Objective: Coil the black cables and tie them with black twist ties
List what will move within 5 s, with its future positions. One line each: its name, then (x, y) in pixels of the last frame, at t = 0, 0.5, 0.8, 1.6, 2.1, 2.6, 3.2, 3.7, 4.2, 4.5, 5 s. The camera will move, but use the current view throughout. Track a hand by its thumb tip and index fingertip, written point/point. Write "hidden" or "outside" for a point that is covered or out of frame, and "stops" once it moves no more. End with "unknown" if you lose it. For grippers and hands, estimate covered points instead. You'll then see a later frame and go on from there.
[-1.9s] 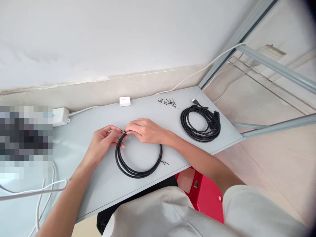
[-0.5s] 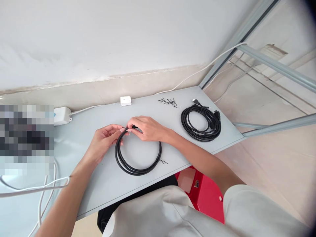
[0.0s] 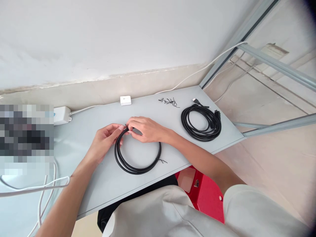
coiled black cable: (138, 149) (137, 150) (136, 150) (136, 150) (136, 150) (137, 152) (133, 150) (128, 143) (129, 143) (127, 142) (125, 143)
black twist tie: (126, 127) (127, 128) (126, 128) (127, 129) (126, 129) (127, 132) (125, 129) (126, 130) (140, 101) (156, 91) (155, 96)
black twist tie: (162, 161) (162, 161) (162, 161) (162, 161) (162, 161) (161, 165) (156, 165) (150, 158) (152, 157) (148, 158) (144, 162)
left hand: (125, 127)/(126, 130) (128, 130)/(128, 127) (128, 131)/(128, 128) (128, 130)/(126, 130) (126, 128)/(127, 129) (127, 132)/(124, 135) (123, 126)/(122, 129) (121, 127)/(120, 124) (119, 129)/(120, 127) (115, 128)/(116, 127) (119, 130)/(120, 126)
right hand: (130, 131)/(133, 133) (132, 132)/(134, 136) (131, 132)/(134, 134) (130, 132)/(129, 130) (129, 130)/(131, 131) (131, 133)/(133, 132) (131, 132)/(133, 133) (129, 132)/(132, 132) (140, 104)/(142, 105) (157, 95)/(157, 94) (151, 102)/(150, 104)

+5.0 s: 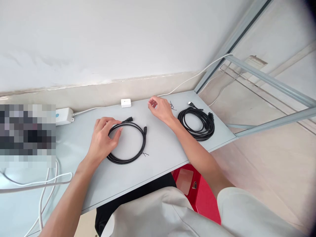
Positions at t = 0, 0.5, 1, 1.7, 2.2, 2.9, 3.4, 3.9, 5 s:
coiled black cable: (125, 142) (124, 137) (118, 132) (115, 131) stops
black twist tie: (145, 154) (144, 148) (127, 131) (128, 129) (128, 128) (127, 127) (127, 129) (126, 130) (127, 127)
left hand: (120, 129)/(121, 125) (144, 149)/(146, 150) (133, 132)/(133, 135) (129, 126)/(128, 130) (129, 126)/(127, 129) (130, 127)/(127, 129) (127, 125)/(125, 127) (127, 126)/(125, 129) (122, 128)/(126, 129)
right hand: (150, 104)/(149, 106) (134, 122)/(134, 125) (128, 130)/(130, 129) (129, 130)/(133, 132) (130, 129)/(134, 131) (129, 129)/(131, 132) (131, 130)/(129, 123) (128, 131)/(126, 122) (126, 129)/(128, 131)

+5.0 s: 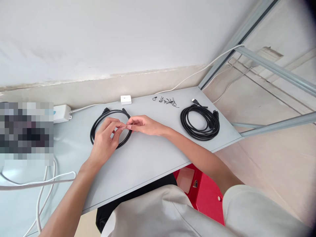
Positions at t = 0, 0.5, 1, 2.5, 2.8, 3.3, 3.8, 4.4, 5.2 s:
coiled black cable: (111, 130) (112, 129) (112, 130) (116, 134) (115, 134) (116, 135) (114, 136) stops
left hand: (122, 127)/(126, 128) (122, 129)/(127, 128) (123, 130)/(128, 129) (125, 133)/(129, 132) (125, 132)/(128, 132) (126, 133)/(130, 133) stops
right hand: (126, 128)/(128, 130) (126, 128)/(129, 130) (126, 127)/(129, 131) (132, 135)/(133, 133) (130, 133)/(132, 133) (131, 136)/(134, 133) (133, 133)/(134, 131) (131, 133)/(132, 134) (134, 131)/(134, 133)

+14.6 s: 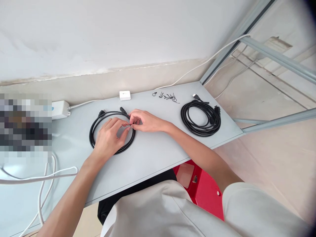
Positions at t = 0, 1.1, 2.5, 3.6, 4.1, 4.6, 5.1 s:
coiled black cable: (112, 132) (112, 133) (110, 134) (108, 136) stops
right hand: (132, 127)/(133, 126) (130, 126)/(132, 125) (128, 121)/(130, 118) (126, 124)/(131, 122) (128, 125)/(130, 124) (129, 124)/(129, 123) (126, 125)/(127, 121)

